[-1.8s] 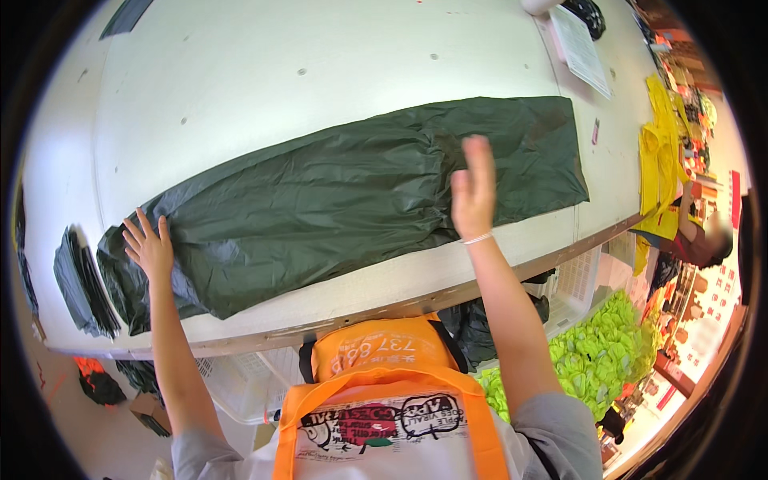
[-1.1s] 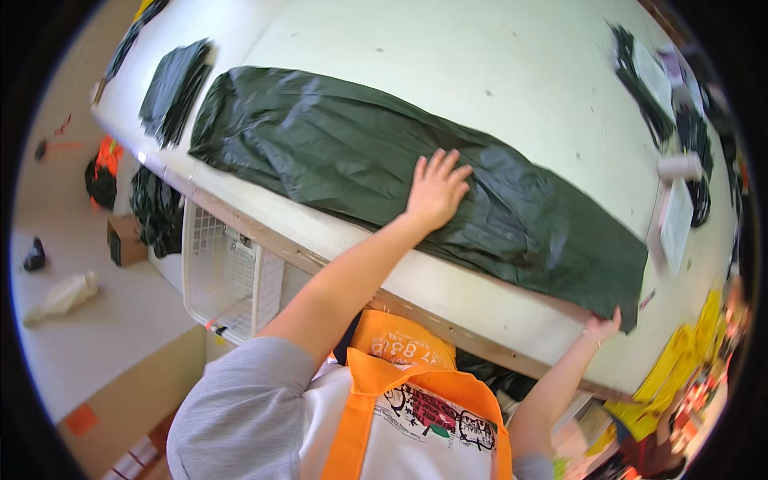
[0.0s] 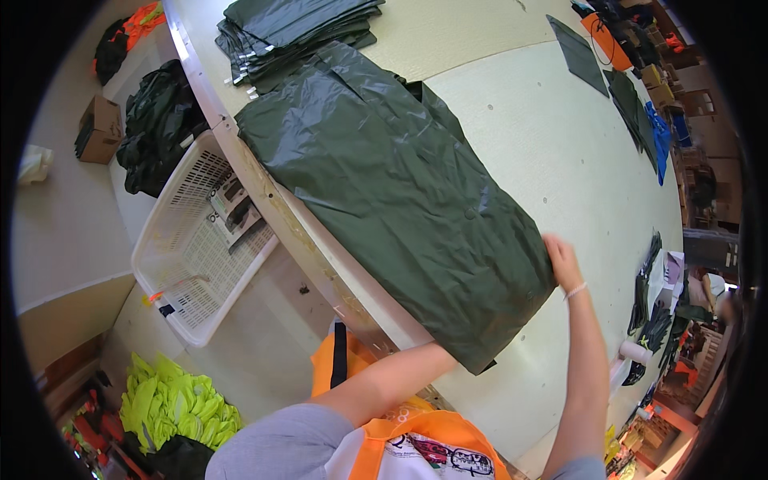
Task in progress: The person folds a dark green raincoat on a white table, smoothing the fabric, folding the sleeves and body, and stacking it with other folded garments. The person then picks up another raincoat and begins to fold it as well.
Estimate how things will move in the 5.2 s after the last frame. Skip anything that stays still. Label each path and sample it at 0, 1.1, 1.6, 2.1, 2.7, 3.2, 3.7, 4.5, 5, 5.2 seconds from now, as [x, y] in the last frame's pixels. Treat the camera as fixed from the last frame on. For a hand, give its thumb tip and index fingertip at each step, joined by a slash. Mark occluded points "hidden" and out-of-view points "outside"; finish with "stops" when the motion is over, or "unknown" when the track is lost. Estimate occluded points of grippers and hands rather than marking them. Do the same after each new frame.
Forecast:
dark green raincoat: [402, 204] [434, 243] [426, 208] [424, 184] [412, 181] [415, 183] [429, 175] [449, 204] [439, 204] [447, 212]
left hand: [505, 315]/[506, 305] [446, 368]/[429, 375] [340, 126]/[336, 134] [369, 172]/[366, 174] [339, 148]/[346, 148] [331, 150]/[314, 140] [347, 173]/[336, 134] [356, 174]/[367, 188] [362, 193]/[366, 221] [371, 180]/[369, 150]
right hand: [541, 240]/[538, 236] [521, 307]/[526, 314] [477, 158]/[492, 161] [476, 154]/[488, 167] [462, 101]/[454, 121] [452, 101]/[449, 106] [471, 120]/[456, 98] [474, 122]/[474, 132] [467, 102]/[485, 107] [438, 137]/[460, 120]

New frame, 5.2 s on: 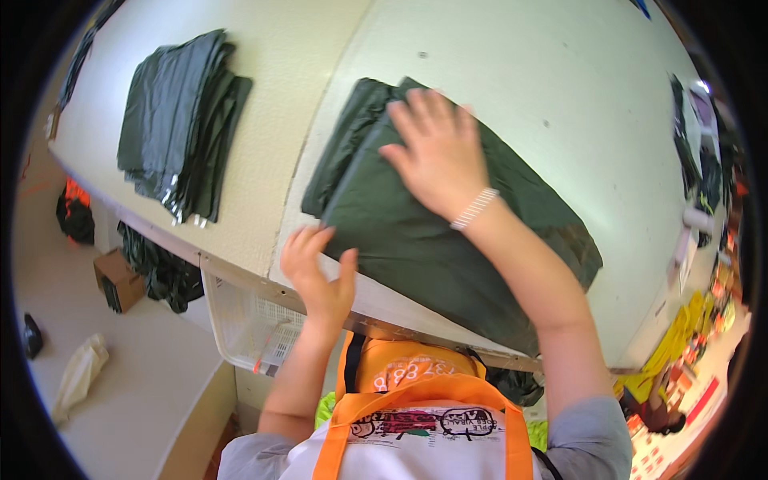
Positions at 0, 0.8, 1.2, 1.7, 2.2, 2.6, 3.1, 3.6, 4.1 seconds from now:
dark green raincoat: [444, 228] [470, 228] [458, 253] [462, 225] [455, 259] [449, 256] [456, 246] [456, 242] [529, 277]
left hand: [351, 249]/[327, 229] [507, 241]/[516, 203] [466, 253]/[489, 243] [460, 252]/[474, 245] [411, 303]/[400, 284] [393, 224]/[342, 197] [388, 221]/[340, 202] [362, 200]/[336, 191] [409, 305]/[432, 277]
right hand: [388, 149]/[400, 106] [572, 301]/[575, 284] [430, 200]/[446, 167] [534, 226]/[528, 221] [529, 204]/[528, 198] [525, 162]/[505, 178] [524, 142]/[528, 142] [492, 132]/[505, 99] [612, 265]/[632, 239]

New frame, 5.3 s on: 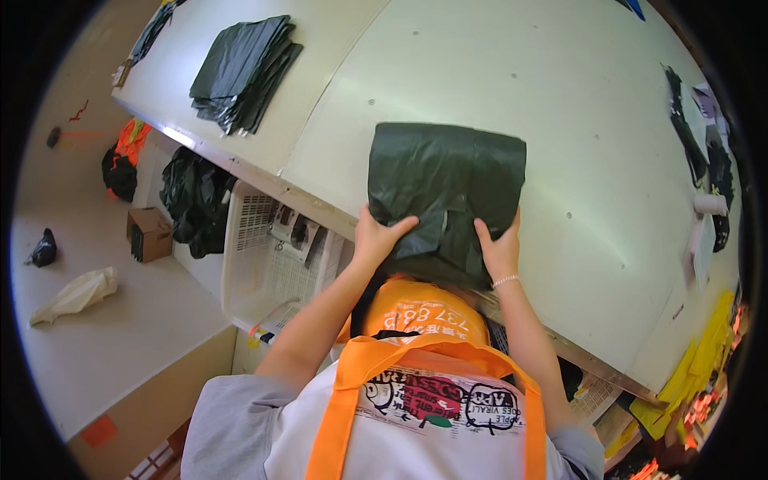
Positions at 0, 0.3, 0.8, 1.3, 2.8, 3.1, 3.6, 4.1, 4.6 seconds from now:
dark green raincoat: [446, 198] [432, 212] [373, 99] [365, 117] [459, 233] [481, 214] [483, 278] [454, 286] [499, 247]
dark green packaging bag with printed front: [238, 62] [238, 62] [238, 62] [235, 62] [493, 158] [516, 152] [499, 189] [470, 171] [553, 185]
left hand: [414, 221]/[374, 203] [403, 252]/[363, 233] [405, 175]/[404, 156] [273, 65]/[259, 55] [449, 160]/[459, 153] [440, 194]/[440, 196] [448, 280]/[440, 270] [514, 239]/[510, 234] [461, 216]/[478, 177]
right hand: [477, 222]/[519, 205] [462, 246]/[515, 216] [372, 146]/[401, 103] [382, 156]/[383, 113] [468, 268]/[484, 233] [486, 240]/[501, 235] [504, 239]/[506, 244] [471, 234]/[478, 210] [546, 214]/[561, 202]

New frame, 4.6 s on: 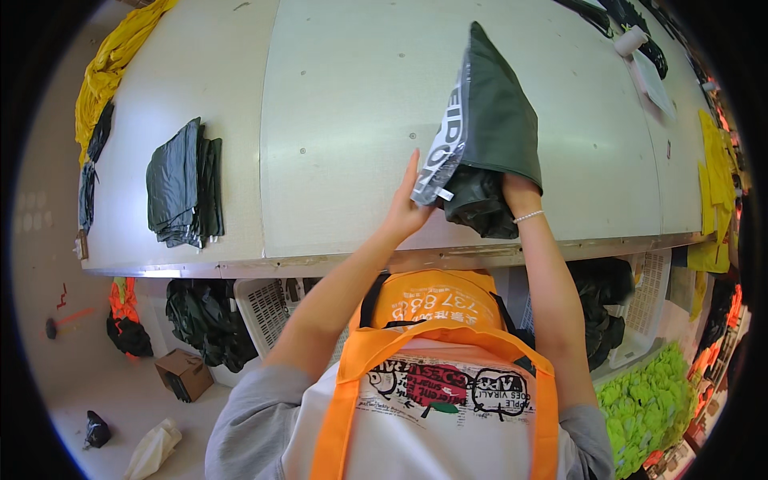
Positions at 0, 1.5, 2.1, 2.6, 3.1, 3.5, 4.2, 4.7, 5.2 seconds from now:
dark green raincoat: [480, 202] [463, 200] [447, 193] [445, 193] [450, 153] [477, 171] [518, 152] [513, 127] [517, 141]
dark green packaging bag with printed front: [486, 120] [461, 115] [473, 118] [469, 118] [477, 98] [493, 109] [523, 107] [506, 98] [490, 106]
left hand: [431, 197]/[425, 157] [443, 199]/[452, 191] [454, 191]/[466, 190] [452, 196]/[464, 196] [448, 173]/[461, 168] [475, 227]/[463, 227] [489, 188]/[545, 142] [493, 166]/[548, 158] [496, 170]/[538, 162]
right hand: [499, 149]/[504, 130] [469, 117]/[467, 109] [462, 124]/[469, 110] [444, 114]/[453, 97] [481, 174]/[472, 174] [484, 209]/[485, 191] [498, 186]/[495, 168] [497, 160]/[494, 149] [495, 185]/[490, 182]

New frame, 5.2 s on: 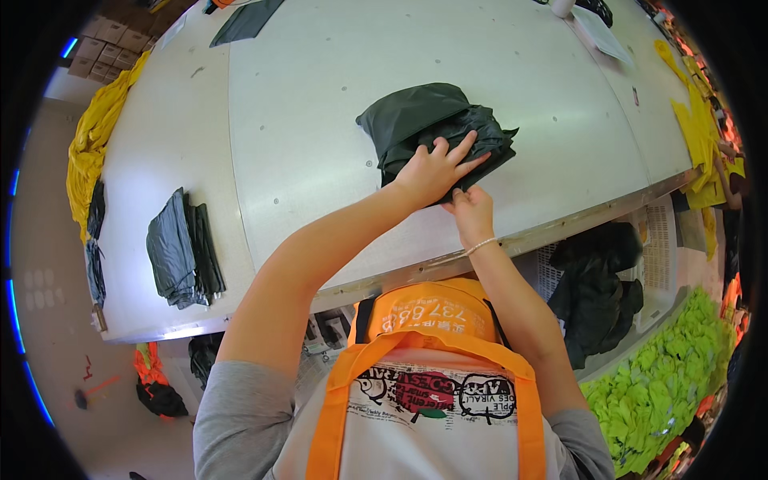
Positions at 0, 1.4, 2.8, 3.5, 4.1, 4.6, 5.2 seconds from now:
dark green raincoat: [462, 142] [483, 175] hidden hidden hidden hidden hidden
dark green packaging bag with printed front: [414, 120] [432, 153] [403, 211] [407, 212] [415, 222] [418, 218] [424, 194]
left hand: [448, 176]/[486, 156] [471, 196]/[490, 185] [458, 215]/[462, 187] [439, 188]/[439, 162] [434, 154]/[433, 154] [436, 150]/[429, 154] [447, 120]/[440, 123]
right hand: [453, 190]/[448, 189] [458, 252]/[456, 244] [472, 198]/[471, 185] [446, 180]/[448, 180] [449, 152]/[447, 150] [451, 166]/[453, 166] [477, 273]/[473, 266]

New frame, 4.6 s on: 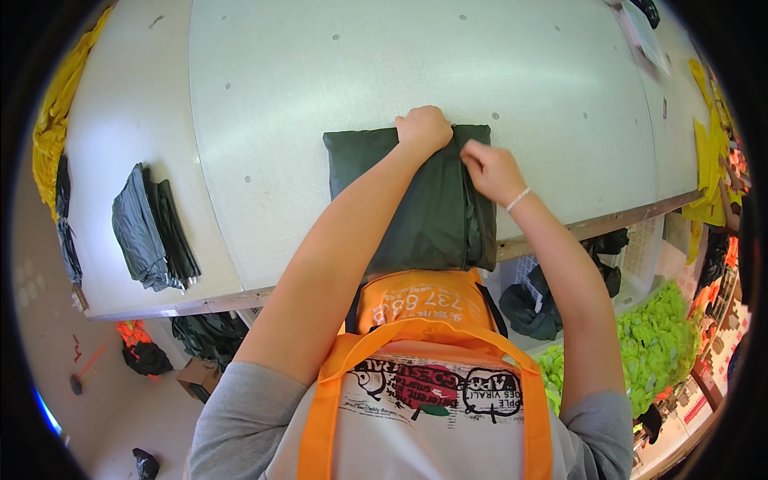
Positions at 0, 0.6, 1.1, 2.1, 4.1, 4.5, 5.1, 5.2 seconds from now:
dark green packaging bag with printed front: [414, 198] [427, 179] [439, 184] [320, 321] hidden hidden hidden hidden
dark green raincoat: [538, 300] [538, 300] [538, 300] [538, 300] [649, 334] [703, 355] [700, 350] [702, 341]
left hand: [445, 123]/[435, 125] [476, 106]/[464, 105] [399, 239]/[364, 224] [365, 340]/[362, 333] [614, 287]/[610, 287] [650, 342]/[659, 337] [585, 296]/[589, 273] [569, 264]/[581, 236]
right hand: [465, 155]/[468, 155] [474, 268]/[470, 260] [507, 205]/[510, 193] [446, 311]/[448, 301] [648, 476]/[649, 479] [654, 376]/[649, 367] [706, 304]/[715, 296] [705, 325]/[717, 320]

